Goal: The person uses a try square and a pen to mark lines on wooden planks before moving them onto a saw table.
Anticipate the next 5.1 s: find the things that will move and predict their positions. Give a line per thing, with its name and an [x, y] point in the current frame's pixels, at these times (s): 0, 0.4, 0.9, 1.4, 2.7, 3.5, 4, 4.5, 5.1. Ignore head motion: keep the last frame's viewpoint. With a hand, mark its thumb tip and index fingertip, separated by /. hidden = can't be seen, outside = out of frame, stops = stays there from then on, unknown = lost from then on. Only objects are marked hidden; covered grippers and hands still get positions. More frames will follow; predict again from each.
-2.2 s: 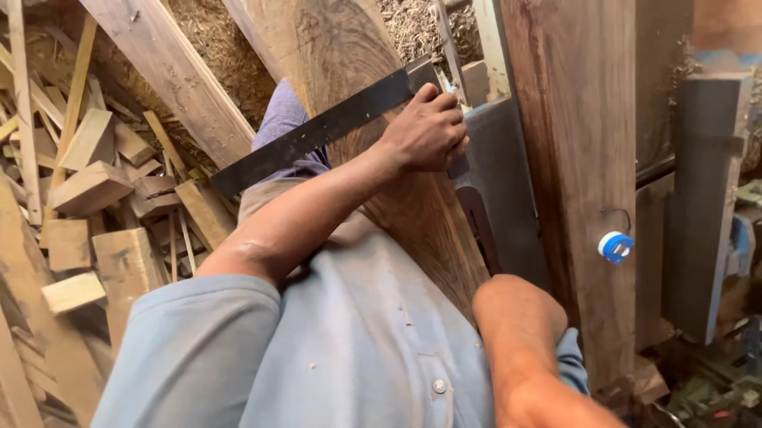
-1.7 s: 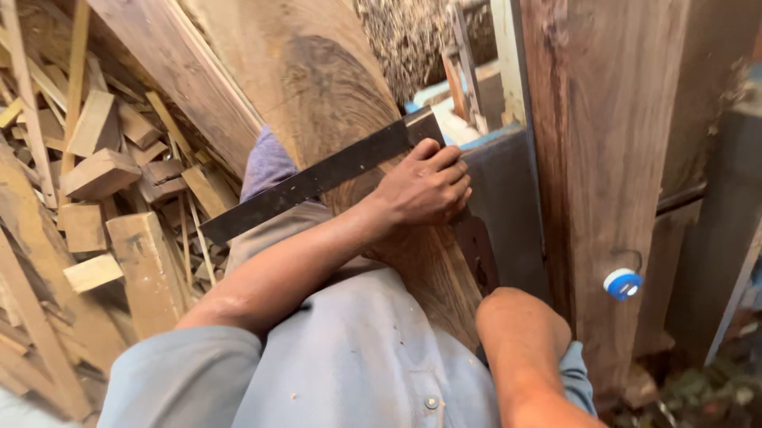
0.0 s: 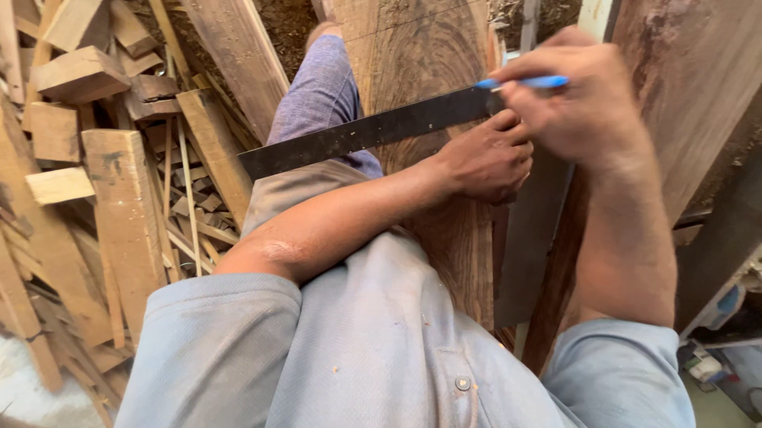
metal try square: [417, 119] [352, 139] [419, 122] [436, 147] [433, 135] [396, 179] [365, 155] [366, 141] [372, 125]
blue pen: [524, 83] [390, 108] [596, 97] [534, 209] [517, 210] [471, 248] [407, 229] [413, 236] [414, 230]
left hand: [523, 173]/[543, 158] [516, 182]/[518, 170] [518, 174]/[510, 165] [518, 211]/[510, 202] [394, 219]/[400, 216] [352, 222]/[351, 208] [365, 200]/[360, 154] [375, 212]/[358, 141] [383, 211]/[351, 127]
right hand: [499, 91]/[491, 80] [382, 117]/[375, 106] [578, 95]/[573, 84] [526, 210]/[525, 201] [475, 204]/[505, 201] [432, 241]/[464, 236] [379, 219]/[396, 221] [380, 221]/[401, 234] [387, 215]/[400, 232]

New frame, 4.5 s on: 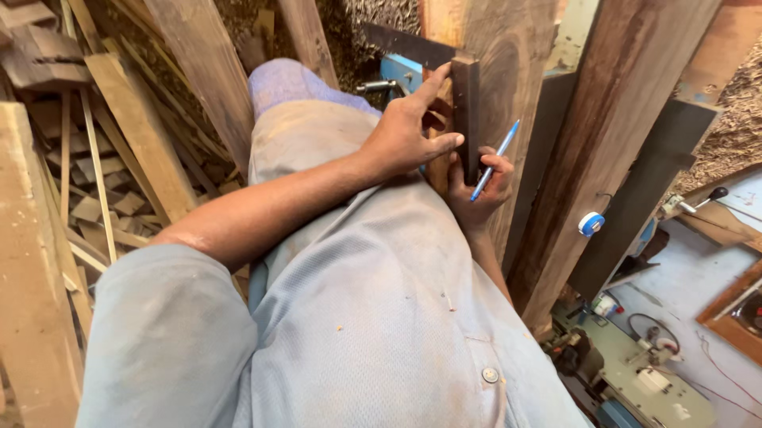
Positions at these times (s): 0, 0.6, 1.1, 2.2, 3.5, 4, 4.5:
metal try square: [452, 62] [453, 48] [455, 47] [453, 46] [456, 45] [452, 41] [449, 40]
blue pen: [495, 160] [484, 160] [487, 161] [485, 162] [487, 163] [572, 69] outside
left hand: [457, 140]/[447, 61] [469, 135]/[447, 42] stops
right hand: [452, 154]/[483, 160] [446, 153]/[471, 164] [448, 153]/[473, 165] [449, 153]/[471, 164] [449, 158]/[476, 164] [553, 76]/[562, 50] outside

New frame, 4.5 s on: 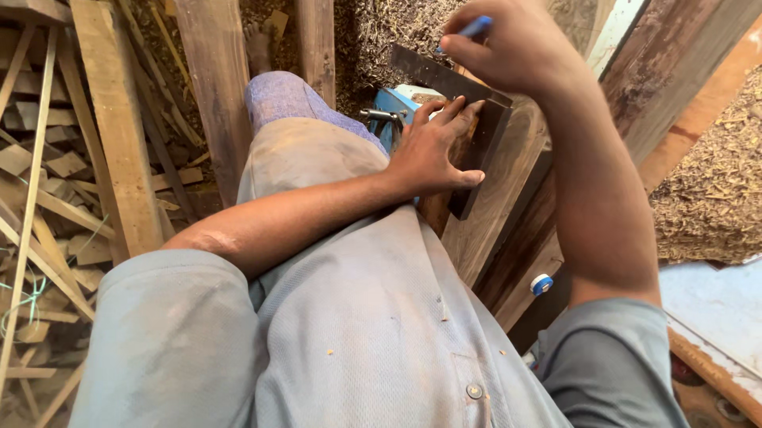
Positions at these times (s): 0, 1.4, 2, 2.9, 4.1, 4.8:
metal try square: [479, 97] [472, 91] [471, 87] [463, 102] [357, 30] hidden
blue pen: [470, 30] [438, 26] [430, 28] [587, 123] [484, 233] [456, 260]
wide wooden plank with oval knot: [512, 149] [512, 149] [512, 149] [512, 149] [447, 161] [446, 183]
left hand: [478, 181]/[478, 99] [478, 182]/[479, 99] [477, 180]/[474, 96] [475, 169]/[449, 137] [387, 37]/[366, 25] outside
right hand: [446, 42]/[453, 31] [439, 42]/[465, 36] [431, 47]/[454, 36] [577, 112]/[570, 104] [474, 226]/[487, 224] [456, 250]/[458, 253]

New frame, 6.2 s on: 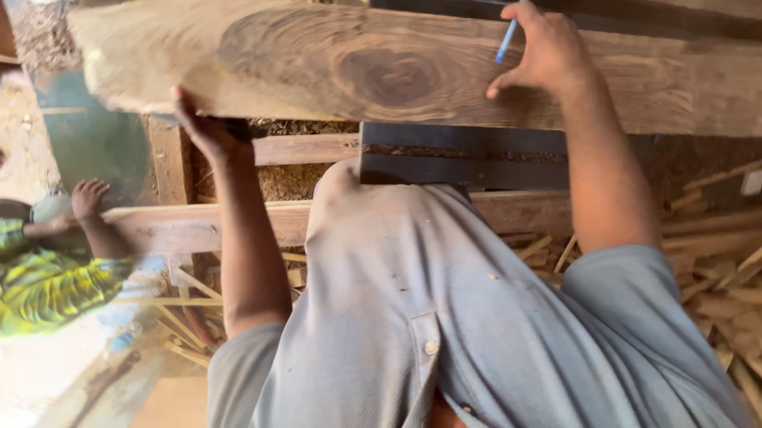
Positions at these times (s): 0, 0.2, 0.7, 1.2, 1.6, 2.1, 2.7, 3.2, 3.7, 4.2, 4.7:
metal try square: [236, 126] [194, 118] [188, 120] [246, 141] [283, 154] [280, 161] [247, 179] [201, 230] [305, 257] [504, 172] [412, 144]
blue pen: [508, 36] [505, 27] [513, 26] [528, 85] [521, 126] [521, 154] [522, 169] [518, 175] [575, 174] [598, 185] [603, 166]
wide wooden plank with oval knot: [423, 74] [424, 73] [425, 72] [428, 112] [418, 118] [407, 117] [411, 141] [447, 153] [312, 103] stops
left hand: [176, 96]/[187, 80] [186, 91]/[190, 82] [196, 99]/[203, 85] [208, 131]/[220, 103] [213, 144]/[229, 106] [217, 150]/[230, 111] [240, 162]/[254, 145] [175, 215]/[179, 213] [273, 239]/[242, 231] [475, 233]/[479, 190] [366, 176]/[367, 158]
right hand: [495, 98]/[515, 18] [493, 117]/[497, 8] [494, 122]/[502, 17] [461, 155]/[515, 76] [462, 161]/[510, 114] [504, 173]/[503, 143] [500, 185]/[503, 162] [498, 188]/[506, 169] [553, 190]/[562, 176] [565, 198]/[590, 182] [574, 182]/[593, 160]

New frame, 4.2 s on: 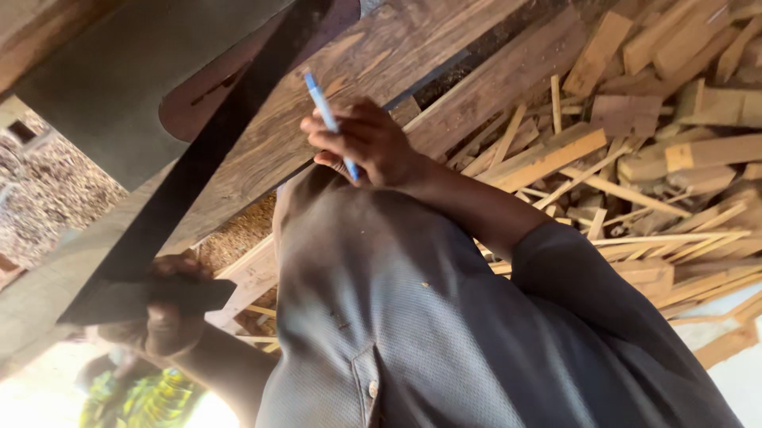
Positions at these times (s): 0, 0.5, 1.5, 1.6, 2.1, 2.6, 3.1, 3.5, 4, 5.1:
metal try square: [161, 220] [113, 232] [174, 203] [188, 228] [303, 145] [421, 102] [413, 98] [418, 86] [367, 103] [478, 19]
blue pen: [331, 125] [355, 85] [220, 219] [225, 212] [427, 130] [525, 67] [475, 62] [451, 56] [424, 77] [511, 23]
left hand: [153, 309]/[123, 270] [62, 306]/[91, 269] [131, 219]/[197, 221] [123, 208]/[194, 211] [249, 101]/[312, 140] [364, 63]/[422, 99] [357, 63]/[410, 92] [366, 42]/[424, 57] [316, 38]/[372, 88] outside/[483, 17]
right hand: [313, 161]/[309, 135] [358, 114]/[330, 92] [197, 277]/[195, 201] [227, 298]/[215, 208] [400, 211]/[407, 150] [471, 158]/[508, 74] [461, 135]/[451, 51] [447, 129]/[427, 47] [426, 148]/[408, 68] [486, 88]/[496, 13]

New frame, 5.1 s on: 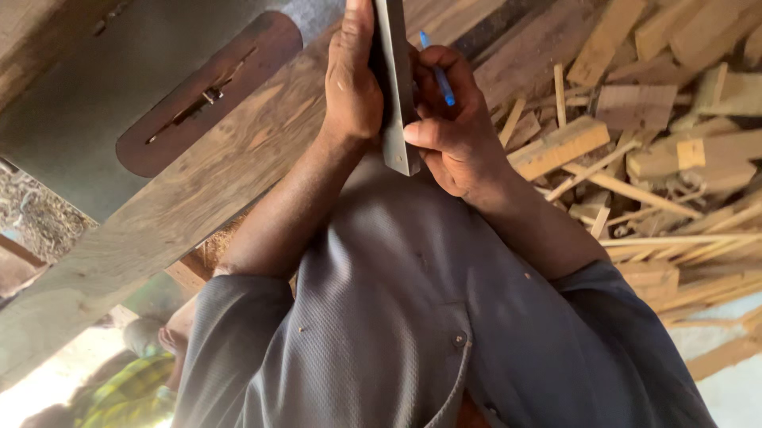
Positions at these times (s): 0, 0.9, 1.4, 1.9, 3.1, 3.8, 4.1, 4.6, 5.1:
metal try square: [395, 71] [471, 20] [410, 66] [445, 71] [386, 81] [378, 69] [368, 55] [436, 11] [489, 8]
blue pen: [437, 69] [530, 9] [514, 67] [515, 130] [438, 167] [434, 217] [431, 210] [483, 200] [558, 169]
left hand: outside/[407, 64] outside outside/[419, 26] [490, 25]/[459, 47] [354, 21]/[394, 61] [332, 1]/[400, 52] [314, 6]/[417, 12] [463, 33]/[421, 21] [514, 6]/[485, 2]
right hand: [415, 135]/[423, 58] [513, 84]/[519, 7] [471, 121]/[496, 67] [484, 137]/[499, 124] [424, 191]/[363, 104] [388, 174]/[361, 174] [391, 184]/[387, 170] [434, 195]/[449, 167] [534, 146]/[540, 141]

